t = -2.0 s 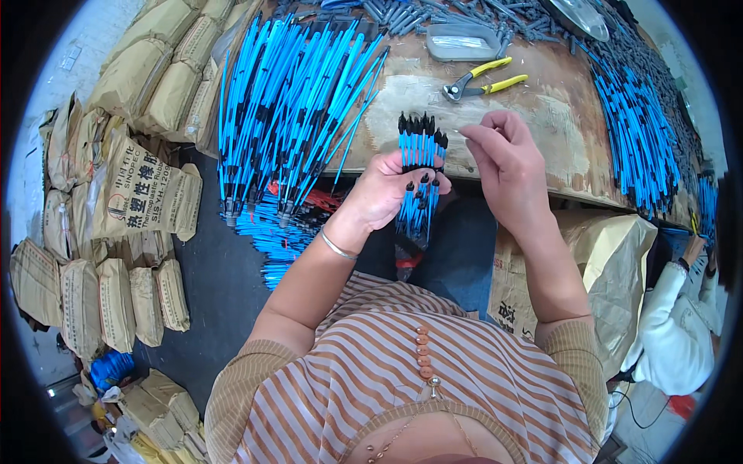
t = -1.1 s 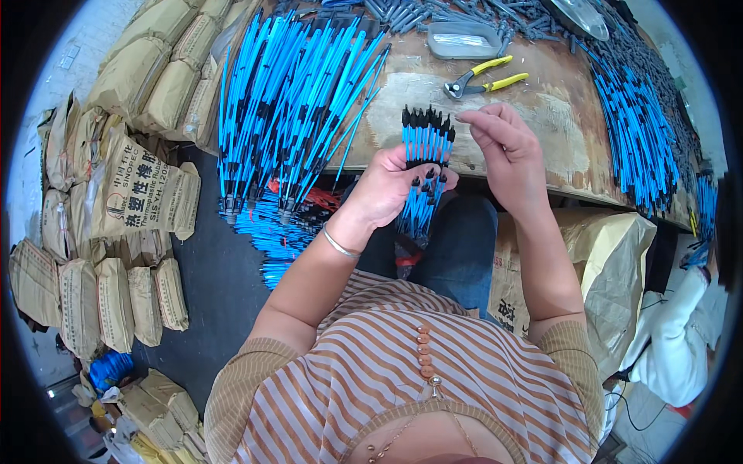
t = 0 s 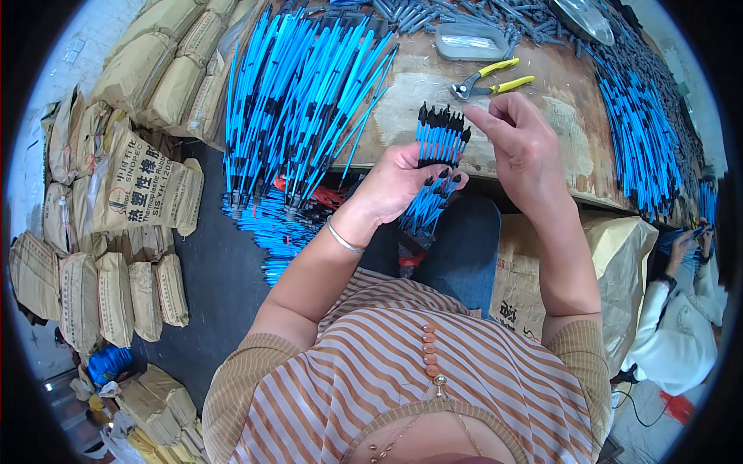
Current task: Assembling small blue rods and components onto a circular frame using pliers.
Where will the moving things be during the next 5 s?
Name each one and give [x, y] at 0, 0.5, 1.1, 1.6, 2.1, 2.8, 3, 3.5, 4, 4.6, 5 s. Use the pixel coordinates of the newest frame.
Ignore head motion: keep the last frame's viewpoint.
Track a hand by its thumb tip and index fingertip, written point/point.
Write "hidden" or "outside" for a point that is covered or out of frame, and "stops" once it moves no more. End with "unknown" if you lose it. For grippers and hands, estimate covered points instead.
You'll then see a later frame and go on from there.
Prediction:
bundle of blue ribs with black tips: [439, 154] [437, 155] [438, 158] [442, 159] [443, 159] [445, 155] [445, 161] [437, 159] [438, 151] [440, 180] [444, 176]
thin metal wire: [459, 110] [460, 111] [465, 116] [461, 112] [458, 113] [450, 116] [453, 135] [458, 157] [450, 127] [473, 167] [471, 163]
left hand: [444, 172]/[457, 158] [445, 173]/[458, 159] [445, 174]/[458, 160] [448, 173]/[460, 161] [447, 172]/[464, 163] [450, 174]/[466, 163] [450, 184]/[463, 173] [450, 187]/[462, 175] [448, 179]/[458, 166] [453, 202]/[465, 190] [452, 199]/[467, 188]
right hand: [491, 132]/[472, 114] [490, 136]/[472, 115] [488, 133]/[477, 119] [488, 130]/[472, 114] [490, 126]/[468, 113] [483, 132]/[469, 83] [500, 87]/[504, 22] [466, 35]/[466, 31] [460, 225]/[459, 223] [518, 195]/[516, 183] [516, 190]/[512, 176]

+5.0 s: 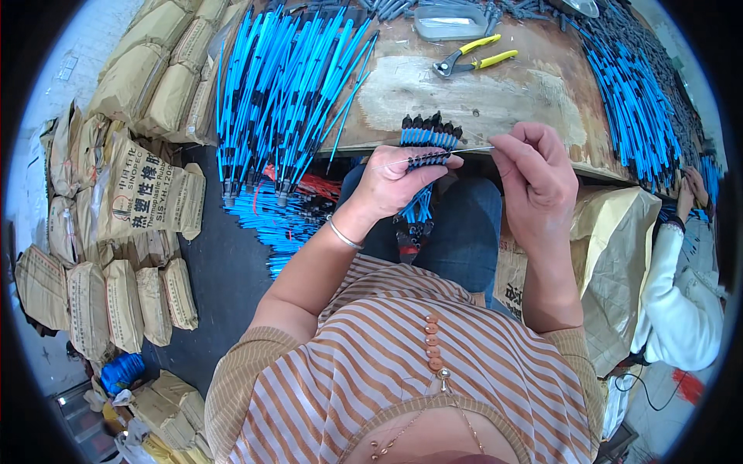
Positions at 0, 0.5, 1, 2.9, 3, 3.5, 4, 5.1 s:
thin metal wire: [455, 136] [459, 136] [460, 133] [447, 125] [444, 124] [434, 126] [429, 130] [418, 128]
thin metal wire: [441, 155] [432, 159] [440, 158] [429, 152] [430, 151] [427, 151] [420, 160] [415, 154]
right hand: [500, 156]/[493, 140] [501, 151]/[493, 137] [493, 147]/[486, 134] [483, 134]/[476, 122] [478, 134]/[472, 123] [470, 142]/[459, 124] [464, 150]/[449, 122] [451, 143]/[434, 123]

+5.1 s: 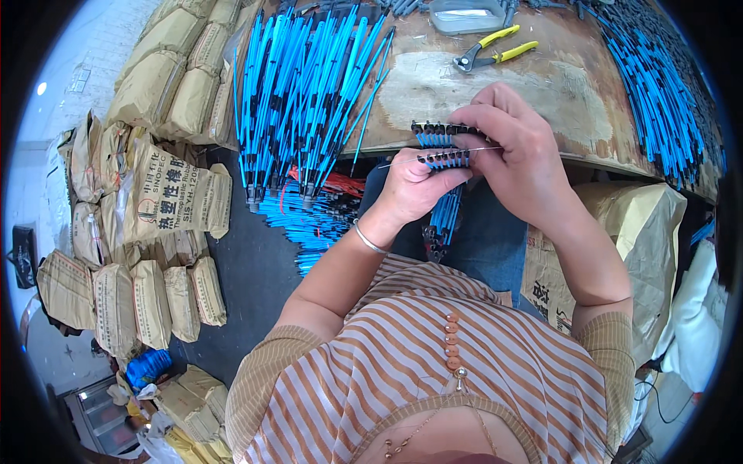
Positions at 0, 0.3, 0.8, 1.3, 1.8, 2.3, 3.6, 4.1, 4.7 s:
bundle of blue ribs with black tips: [443, 148] [443, 151] [451, 150] [446, 147] [448, 154] [443, 157] [449, 161] [465, 165] [458, 162]
thin metal wire: [441, 128] [438, 129] [463, 126] [451, 122] [447, 130] [437, 136] [438, 140] [466, 140] [456, 137]
thin metal wire: [439, 154] [431, 154] [454, 154] [444, 147] [447, 162] [434, 155] [439, 158] [469, 158] [456, 159]
left hand: [468, 176]/[477, 159] [466, 176]/[476, 161] [464, 174]/[477, 163] [462, 175]/[475, 166] [470, 180]/[480, 166] [466, 183]/[469, 163] [471, 182]/[478, 165] [481, 187]/[493, 170] [476, 184]/[488, 169]
right hand: [475, 143]/[457, 123] [471, 144]/[451, 121] [517, 137]/[512, 123] [499, 138]/[491, 126] [481, 145]/[464, 121] [465, 150]/[451, 129] [475, 144]/[460, 126] [487, 152]/[476, 135] [482, 149]/[466, 132]

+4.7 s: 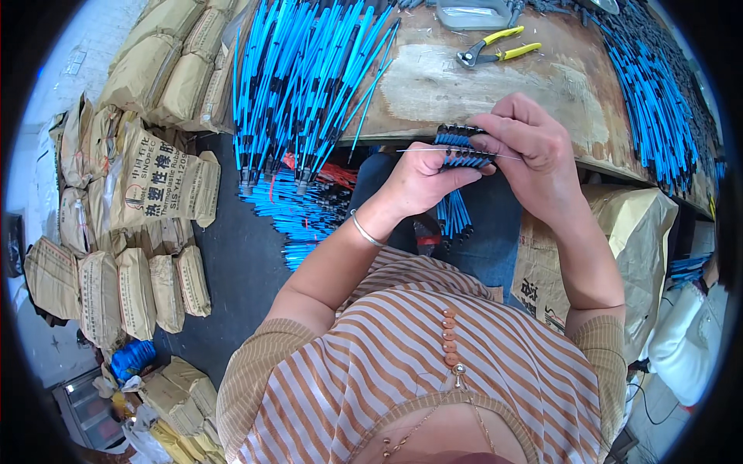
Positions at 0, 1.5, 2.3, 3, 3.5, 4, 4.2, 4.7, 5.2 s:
bundle of blue ribs with black tips: [460, 153] [451, 156] [454, 131] [440, 84] [446, 201] [456, 196] [454, 201] [463, 208] [462, 204]
thin metal wire: [460, 129] [443, 131] [458, 109] [452, 188] [441, 259] [449, 245] [451, 248] [459, 256] [464, 254]
thin metal wire: [457, 151] [438, 153] [452, 132] [445, 216] [433, 294] [435, 283] [436, 286] [446, 293] [447, 290]
left hand: [476, 177]/[489, 162] [468, 181]/[476, 166] [467, 158]/[478, 145] [458, 45]/[468, 28] [457, 230]/[475, 218] [459, 221]/[477, 210] [451, 219]/[471, 209] [444, 223]/[466, 218] [445, 222]/[469, 217]
right hand: [485, 141]/[471, 124] [480, 141]/[473, 123] [513, 136]/[512, 118] [609, 79]/[601, 59] [478, 2]/[483, 5] outside [513, 73]/[510, 65] [521, 132]/[512, 123] [513, 125]/[504, 117]

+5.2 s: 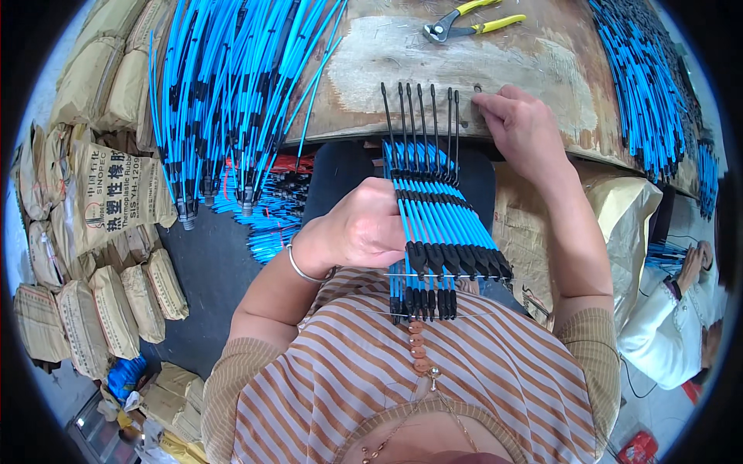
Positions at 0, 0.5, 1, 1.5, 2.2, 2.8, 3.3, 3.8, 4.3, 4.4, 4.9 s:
bundle of blue ribs with black tips: [435, 216] [435, 213] [425, 204] [424, 201] [423, 196] [420, 189] [418, 188] [419, 183] stops
thin metal wire: [439, 275] [436, 270] [441, 245] [449, 239] [444, 231] [444, 218] [441, 215] [442, 201] [441, 196] [440, 195] [436, 199]
thin metal wire: [423, 317] [420, 313] [395, 291] [398, 283] [401, 279] [401, 267] [402, 265] [403, 254] [403, 251] [402, 250] [397, 252]
thin metal wire: [464, 99] [460, 95] [453, 81] [479, 103] [476, 99] [469, 94] [465, 95] [468, 94] [467, 91] [466, 90] [446, 87]
left hand: [416, 238]/[443, 233] [411, 237]/[439, 231] [403, 230]/[432, 219] [407, 227]/[430, 215] [413, 225]/[428, 213] [424, 223]/[436, 213] [420, 224]/[433, 217] [420, 219]/[436, 210] [421, 213]/[437, 203] stops
right hand: [492, 111]/[481, 100] [487, 107]/[479, 98] [479, 88]/[465, 77] [499, 106]/[485, 100] [496, 102]/[484, 97] [492, 99]/[477, 92] [490, 100]/[475, 94] [493, 100]/[480, 93] [491, 97]/[479, 89] [491, 96]/[478, 89] [475, 82]/[452, 75]

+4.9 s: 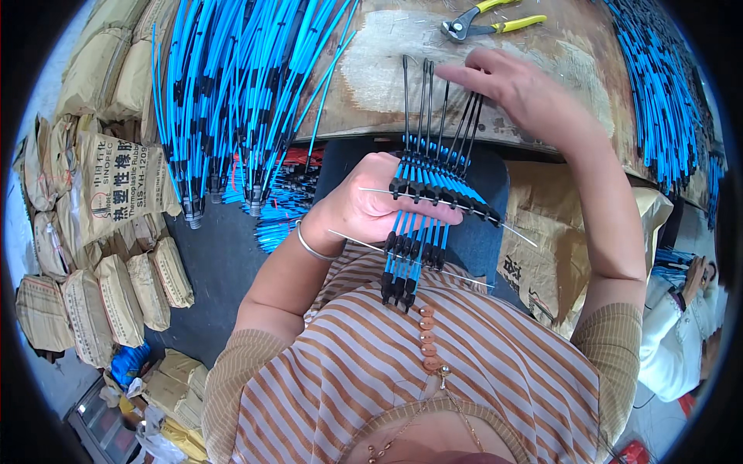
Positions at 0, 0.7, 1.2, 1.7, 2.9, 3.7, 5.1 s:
bundle of blue ribs with black tips: [431, 183] [429, 181] [431, 179] [426, 176] [423, 201] [414, 208] [414, 203]
thin metal wire: [450, 205] [451, 202] [452, 201] [441, 197] [431, 243] [413, 185] [432, 176]
thin metal wire: [409, 258] [410, 254] [409, 254] [400, 247] [385, 277] [426, 170] [434, 162]
thin metal wire: [464, 87] [474, 90] [465, 84] [443, 67] [408, 65] hidden hidden
left hand: [436, 218]/[451, 213] [436, 211]/[450, 205] [438, 212]/[451, 208] [431, 212]/[445, 203] [415, 240]/[438, 229] [426, 236]/[436, 227] [402, 194]/[403, 164]
right hand: [494, 83]/[471, 75] [501, 95]/[489, 88] [492, 87]/[478, 79] [486, 84]/[449, 71] [450, 99]/[424, 87] [434, 236]/[414, 205] [391, 203]/[417, 182]

